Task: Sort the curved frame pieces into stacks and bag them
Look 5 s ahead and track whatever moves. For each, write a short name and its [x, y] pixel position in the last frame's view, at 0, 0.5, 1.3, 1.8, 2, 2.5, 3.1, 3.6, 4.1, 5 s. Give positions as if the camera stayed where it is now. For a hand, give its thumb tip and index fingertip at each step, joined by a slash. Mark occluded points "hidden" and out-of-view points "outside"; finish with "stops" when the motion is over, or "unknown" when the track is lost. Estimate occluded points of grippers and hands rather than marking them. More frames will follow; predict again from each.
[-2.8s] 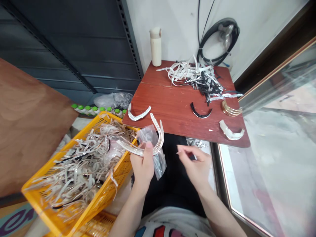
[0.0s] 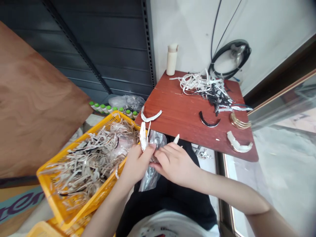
bundle of white curved frame pieces: [150, 153] [151, 154] [170, 181] [172, 177] [168, 177] [167, 166] [168, 165] [161, 161] [151, 167] [154, 171]
clear plastic zip bag: [152, 165] [149, 165] [157, 145] [156, 147] [156, 149] [157, 153] [157, 153] [157, 150] [151, 150] [152, 151]
left hand: [153, 144]/[149, 158] [148, 138]/[145, 157] [162, 159]/[161, 154] [160, 160]/[162, 160] [159, 163]/[163, 162] [158, 165]/[162, 162] [164, 165]/[168, 162] [151, 161]/[150, 158] [147, 158]/[152, 157] [150, 161]/[156, 161]
right hand: [151, 166]/[155, 158] [148, 163]/[151, 152] [175, 192]/[173, 181] [179, 186]/[181, 182] [178, 183]/[176, 182] [176, 171]/[176, 173] [167, 176]/[168, 172] [163, 167]/[164, 165] [150, 174]/[152, 170] [166, 163]/[166, 161]

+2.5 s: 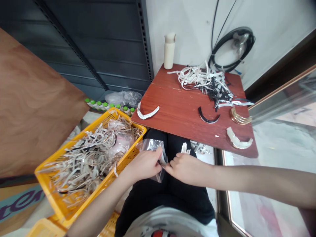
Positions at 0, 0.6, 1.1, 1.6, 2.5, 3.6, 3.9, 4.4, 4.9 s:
bundle of white curved frame pieces: [164, 165] [165, 164] [159, 159] [149, 166] [151, 170] [155, 162] [152, 159] [152, 165] [145, 167]
clear plastic zip bag: [154, 151] [154, 151] [154, 149] [148, 148] [149, 149] [154, 152] [154, 151] [151, 153] [149, 151]
left hand: [156, 164]/[159, 161] [161, 163]/[165, 160] [148, 160]/[147, 156] [144, 157]/[149, 155] [147, 160]/[153, 160] [150, 161]/[153, 163] [155, 159]/[157, 161] [153, 161]/[157, 162] [144, 161]/[148, 158]
right hand: [173, 170]/[173, 171] [164, 174]/[166, 170] [161, 165]/[162, 164] [147, 173]/[149, 168] [163, 162]/[164, 159] [163, 163]/[166, 167] [158, 162]/[161, 165] [163, 160]/[159, 152] [155, 175]/[153, 161]

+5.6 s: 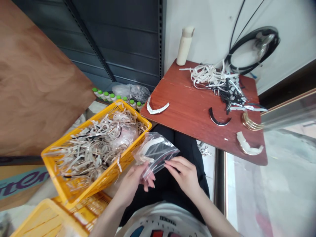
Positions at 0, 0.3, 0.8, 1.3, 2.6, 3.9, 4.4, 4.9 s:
bundle of white curved frame pieces: [145, 153] [144, 151] [140, 151] [147, 140] [153, 139] hidden hidden hidden
clear plastic zip bag: [156, 152] [151, 157] [137, 145] [150, 128] [153, 126] hidden hidden hidden
left hand: [149, 162]/[153, 180] [146, 160]/[148, 179] [118, 141]/[119, 137] [136, 118]/[141, 119] [133, 114]/[136, 124] unknown
right hand: [168, 167]/[164, 162] [162, 164]/[158, 165] [146, 141]/[146, 141] [164, 118]/[167, 121] [169, 114]/[168, 118] [165, 132]/[163, 133] [165, 138]/[162, 139] [173, 136]/[170, 136]

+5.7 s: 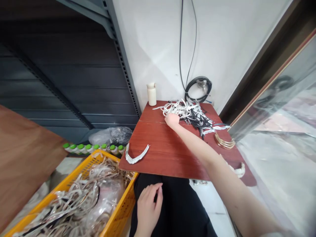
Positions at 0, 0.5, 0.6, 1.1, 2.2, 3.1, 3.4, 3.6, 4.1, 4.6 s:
single white curved frame piece: hidden [173, 116] [172, 118] [164, 147] [166, 170] stops
single white curved frame piece: hidden hidden hidden hidden [172, 107] [168, 163] [166, 161] [165, 162] [163, 162] [168, 154]
left hand: [159, 190]/[162, 186] [159, 191]/[162, 186] [158, 191]/[161, 184] [160, 183]/[159, 175] [163, 173]/[165, 171] [166, 173]/[162, 164] [167, 172]/[163, 163] [167, 173]/[164, 164] [166, 173]/[165, 168] [166, 173]/[164, 167]
right hand: [167, 118]/[168, 119] [175, 117]/[176, 117] [177, 118]/[176, 119] [166, 172]/[162, 168] [174, 111]/[173, 112] [156, 151]/[159, 148] [170, 162]/[170, 162] [169, 162]/[168, 159] [165, 168]/[166, 165] [170, 154]/[170, 155]

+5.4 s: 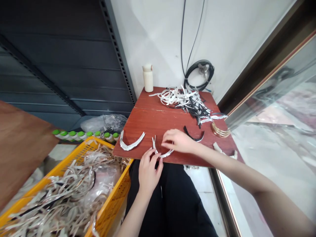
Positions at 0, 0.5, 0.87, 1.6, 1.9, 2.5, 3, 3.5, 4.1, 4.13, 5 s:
single white curved frame piece: hidden hidden [174, 89] [158, 130] [162, 134] [164, 123] [158, 147] hidden hidden hidden hidden
right hand: [163, 143]/[164, 144] [176, 92]/[175, 89] [177, 87]/[173, 85] [158, 125]/[156, 130] [166, 125]/[163, 128] [166, 126]/[167, 122] [162, 149]/[162, 149] [156, 135]/[156, 133] [159, 122]/[159, 126] [161, 121]/[161, 124] [175, 104]/[173, 101]

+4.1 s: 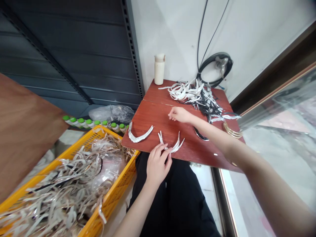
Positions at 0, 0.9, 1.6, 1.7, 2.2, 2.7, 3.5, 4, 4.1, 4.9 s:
single white and gold curved frame piece: hidden [186, 96] [188, 94] [189, 96] [200, 120] [283, 171] [236, 165] [234, 164] [236, 162] [234, 158]
right hand: [170, 116]/[170, 119] [187, 99]/[185, 96] [189, 94]/[188, 95] [192, 95]/[190, 94] [212, 114]/[211, 114] [287, 167]/[286, 158] [238, 155]/[240, 154] [240, 166]/[236, 166] [245, 166]/[241, 167] [252, 150]/[246, 149]

